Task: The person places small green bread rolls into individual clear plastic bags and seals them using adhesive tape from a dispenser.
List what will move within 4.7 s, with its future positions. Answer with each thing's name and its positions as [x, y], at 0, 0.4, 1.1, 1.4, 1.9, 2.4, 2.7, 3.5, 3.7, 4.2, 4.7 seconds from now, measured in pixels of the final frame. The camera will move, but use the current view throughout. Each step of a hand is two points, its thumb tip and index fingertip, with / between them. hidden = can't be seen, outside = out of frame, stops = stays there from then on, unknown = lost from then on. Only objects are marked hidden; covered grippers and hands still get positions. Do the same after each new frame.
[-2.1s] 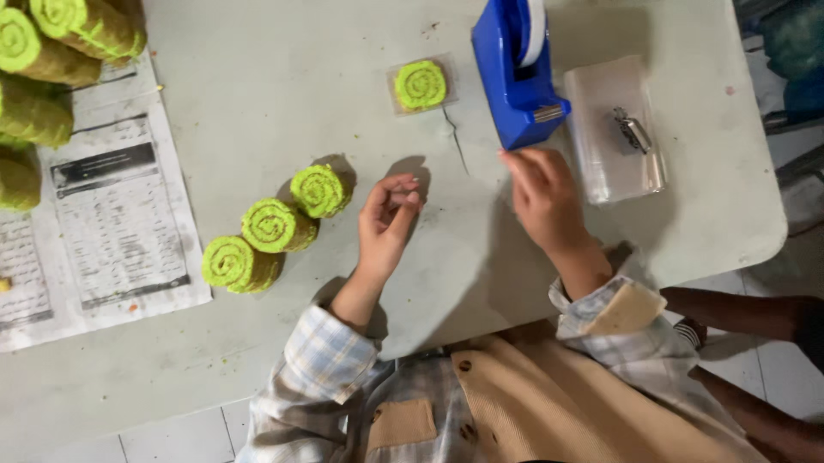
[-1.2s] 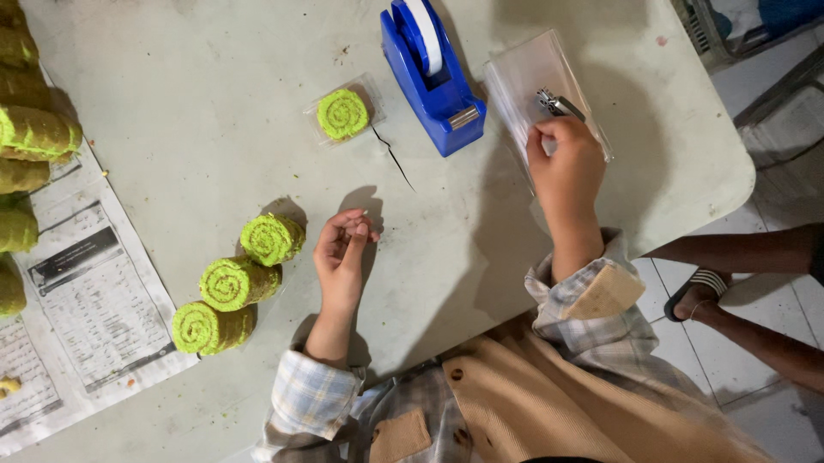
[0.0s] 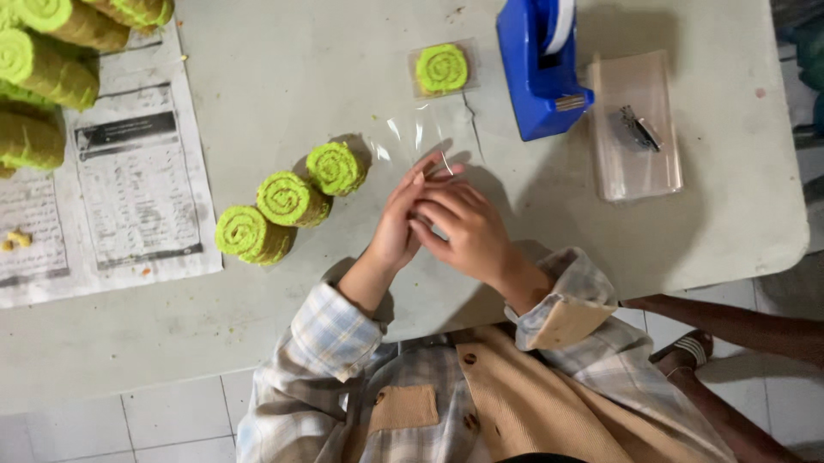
green spiral bread roll slice: [332, 167] [332, 167] [332, 167] [332, 167] [332, 170] [364, 147] [428, 179] [438, 183] stops
clear plastic bag: [415, 148] [419, 185] [402, 164] [408, 163] [414, 164] [417, 203] [420, 190] [436, 192] stops
left hand: [420, 174]/[440, 153] [379, 161]/[435, 152] [360, 168]/[392, 147] [371, 170]/[404, 149] [390, 164]/[428, 144] [357, 161]/[424, 146] [363, 161]/[438, 153] [396, 164]/[450, 164] [392, 162]/[451, 161] [398, 166]/[458, 169] [399, 165]/[456, 169]
right hand: [411, 219]/[412, 207] [414, 191]/[414, 173] [342, 197]/[308, 122] [339, 192]/[297, 125] [348, 198]/[313, 147] [360, 186]/[348, 120] [414, 208]/[418, 154] [428, 220]/[438, 146] [426, 216]/[439, 146] [438, 214]/[439, 144] [435, 215]/[439, 145]

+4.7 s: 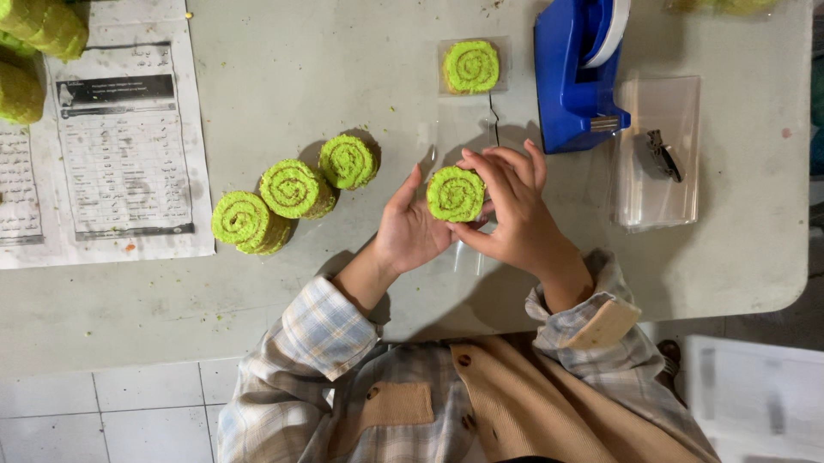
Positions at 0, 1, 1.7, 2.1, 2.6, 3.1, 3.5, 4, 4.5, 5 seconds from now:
green spiral bread roll slice: [456, 194] [456, 193] [455, 192] [454, 194] [445, 186] [437, 180] [434, 177] [452, 192] [456, 193] [453, 199]
clear plastic bag: [456, 197] [460, 193] [458, 192] [458, 194] [449, 189] [439, 187] [434, 186] [459, 180] [458, 193] [456, 194]
left hand: [416, 167]/[477, 178] [418, 164]/[478, 171] [414, 164]/[478, 172] [412, 163]/[476, 175] [404, 163]/[465, 166] [391, 156]/[459, 148] [388, 154]/[455, 144] [410, 195]/[473, 159] [388, 168]/[477, 167] [385, 162]/[476, 166]
right hand: [449, 224]/[466, 153] [450, 220]/[463, 156] [445, 229]/[470, 150] [443, 223]/[466, 154] [458, 204]/[468, 165] [492, 184]/[486, 160] [461, 229]/[466, 224] [487, 192]/[497, 194] [448, 227]/[491, 157] [439, 243]/[486, 155]

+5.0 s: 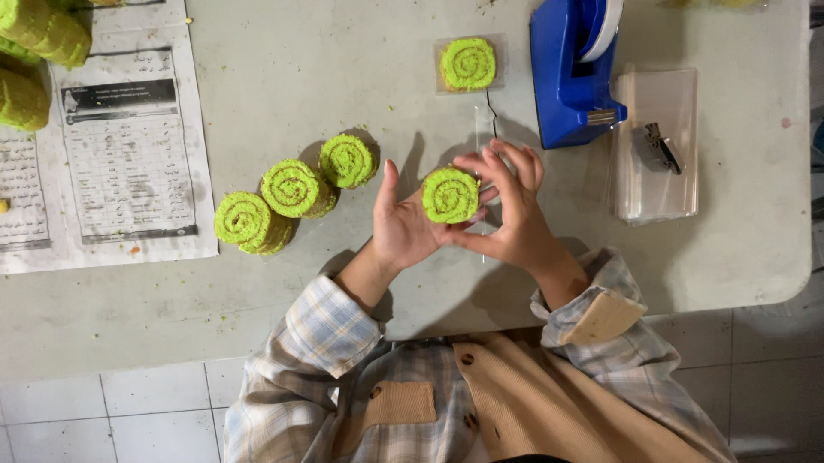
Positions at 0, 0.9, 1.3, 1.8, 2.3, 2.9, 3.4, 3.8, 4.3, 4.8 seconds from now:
green spiral bread roll slice: [451, 195] [459, 199] [452, 197] [457, 197] [476, 201] [484, 206] [483, 209] [477, 206] [465, 202] [457, 198]
clear plastic bag: [453, 190] [462, 196] [457, 184] [461, 188] [477, 201] [481, 206] [481, 208] [476, 206] [464, 202] [456, 197]
left hand: [382, 160]/[473, 162] [467, 225]/[491, 168] [445, 212]/[475, 156] [446, 218]/[471, 155] [471, 259]/[479, 165] [450, 196]/[470, 172] [433, 181]/[474, 173] [457, 196]/[470, 174] [450, 180]/[459, 181] [443, 175]/[451, 176]
right hand: [437, 239]/[482, 150] [461, 208]/[472, 201] [479, 203]/[521, 149] [465, 210]/[468, 182] [482, 204]/[479, 184] [488, 206]/[483, 190] [490, 204]/[479, 195] [480, 200]/[479, 194] [471, 203]/[468, 192] [472, 199]/[467, 189]

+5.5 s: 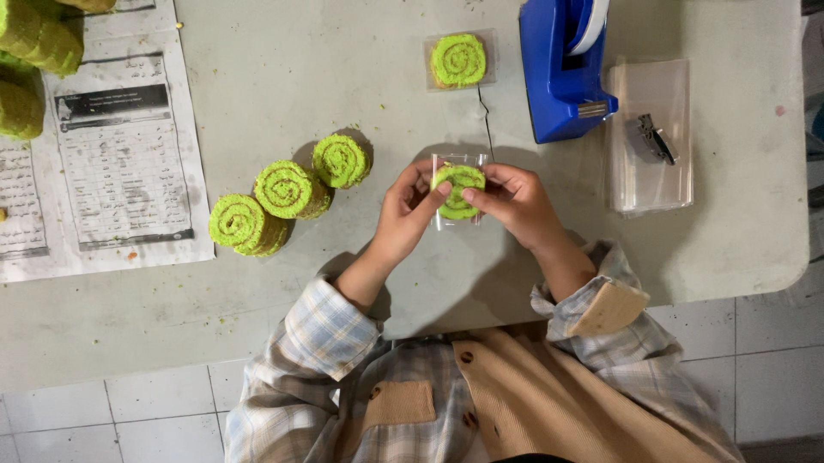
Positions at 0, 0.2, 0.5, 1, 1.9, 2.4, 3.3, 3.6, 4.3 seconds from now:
green spiral bread roll slice: [458, 192] [455, 190] [455, 189] [453, 189] [454, 188] [454, 188] [444, 180] stops
clear plastic bag: [458, 192] [455, 190] [455, 189] [453, 189] [454, 187] [454, 187] [443, 177] stops
right hand: [466, 195]/[465, 179] [467, 193]/[464, 180] [469, 188]/[463, 178] [468, 187]/[461, 176] [469, 186]/[462, 175] [467, 190]/[461, 176] [493, 174]/[498, 141] [596, 122]/[604, 106] [597, 85]/[601, 78]

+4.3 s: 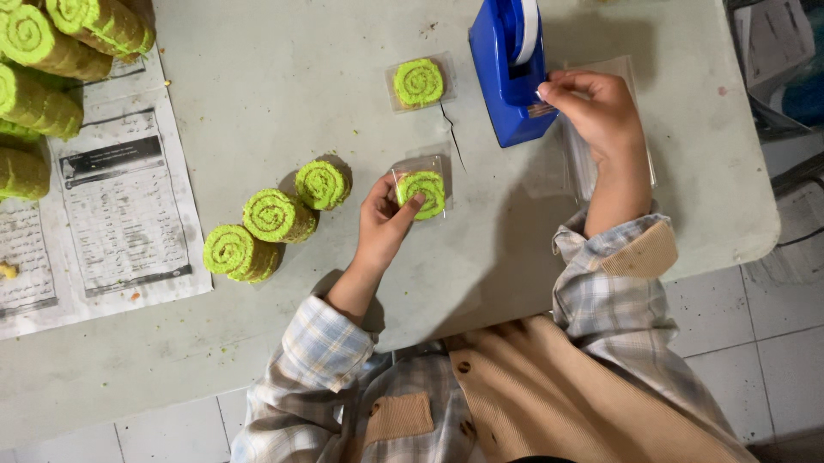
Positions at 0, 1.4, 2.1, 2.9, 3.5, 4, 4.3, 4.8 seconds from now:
green spiral bread roll slice: [420, 194] [420, 194] [434, 205] [437, 207] [428, 199] [419, 193] stops
clear plastic bag: [420, 189] [420, 190] [434, 204] [438, 206] [428, 197] [419, 191] stops
piece of clear adhesive tape: [537, 87] [546, 120] [435, 163] [426, 176] [425, 191] stops
left hand: [419, 195]/[413, 179] [419, 196]/[409, 175] [432, 206]/[425, 185] [435, 208]/[429, 187] [424, 204]/[417, 185] [418, 195]/[407, 175] stops
right hand: [542, 88]/[546, 82] [546, 125]/[548, 125] [438, 169]/[441, 99] [430, 176]/[428, 102] [468, 149]/[467, 137] [442, 195]/[439, 192] [436, 199]/[436, 192] [432, 199]/[435, 188]

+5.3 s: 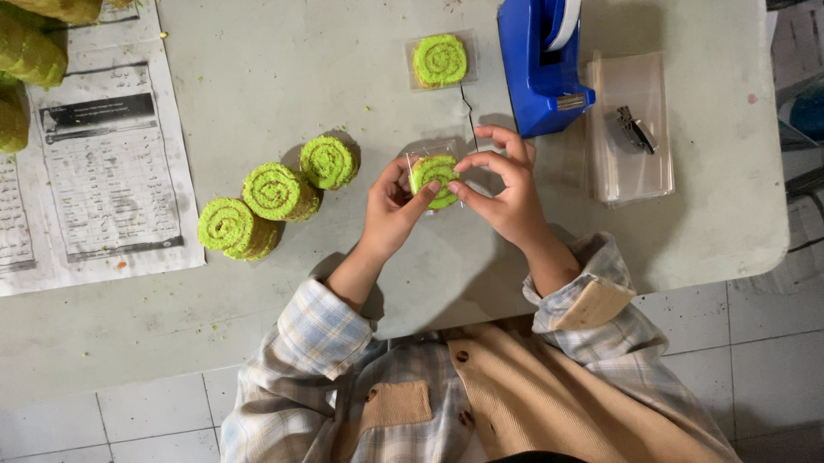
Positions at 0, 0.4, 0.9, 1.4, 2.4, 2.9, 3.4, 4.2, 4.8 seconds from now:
green spiral bread roll slice: [435, 181] [446, 194] [449, 129] [444, 56] stops
clear plastic bag: [435, 180] [446, 191] [449, 127] [443, 56] stops
piece of clear adhesive tape: [436, 177] [446, 188] [449, 125] [444, 54] hidden hidden hidden hidden hidden
clear plastic bag: hidden hidden hidden hidden [631, 125] [631, 125] [636, 127] [630, 149] [375, 253]
left hand: [438, 184]/[428, 160] [448, 197]/[442, 170] [418, 168]/[404, 137] [424, 176]/[413, 147] [430, 180]/[429, 161] [430, 180]/[433, 165] [433, 182]/[436, 166] [432, 185]/[433, 170] [381, 253]/[391, 218]
right hand: [449, 185]/[459, 170] [460, 171]/[488, 131] [464, 132]/[485, 100] [446, 68]/[483, 56] [516, 159]/[523, 157] [589, 154]/[604, 148] [590, 160]/[609, 145] [686, 147]/[664, 145] [384, 305]/[388, 285]

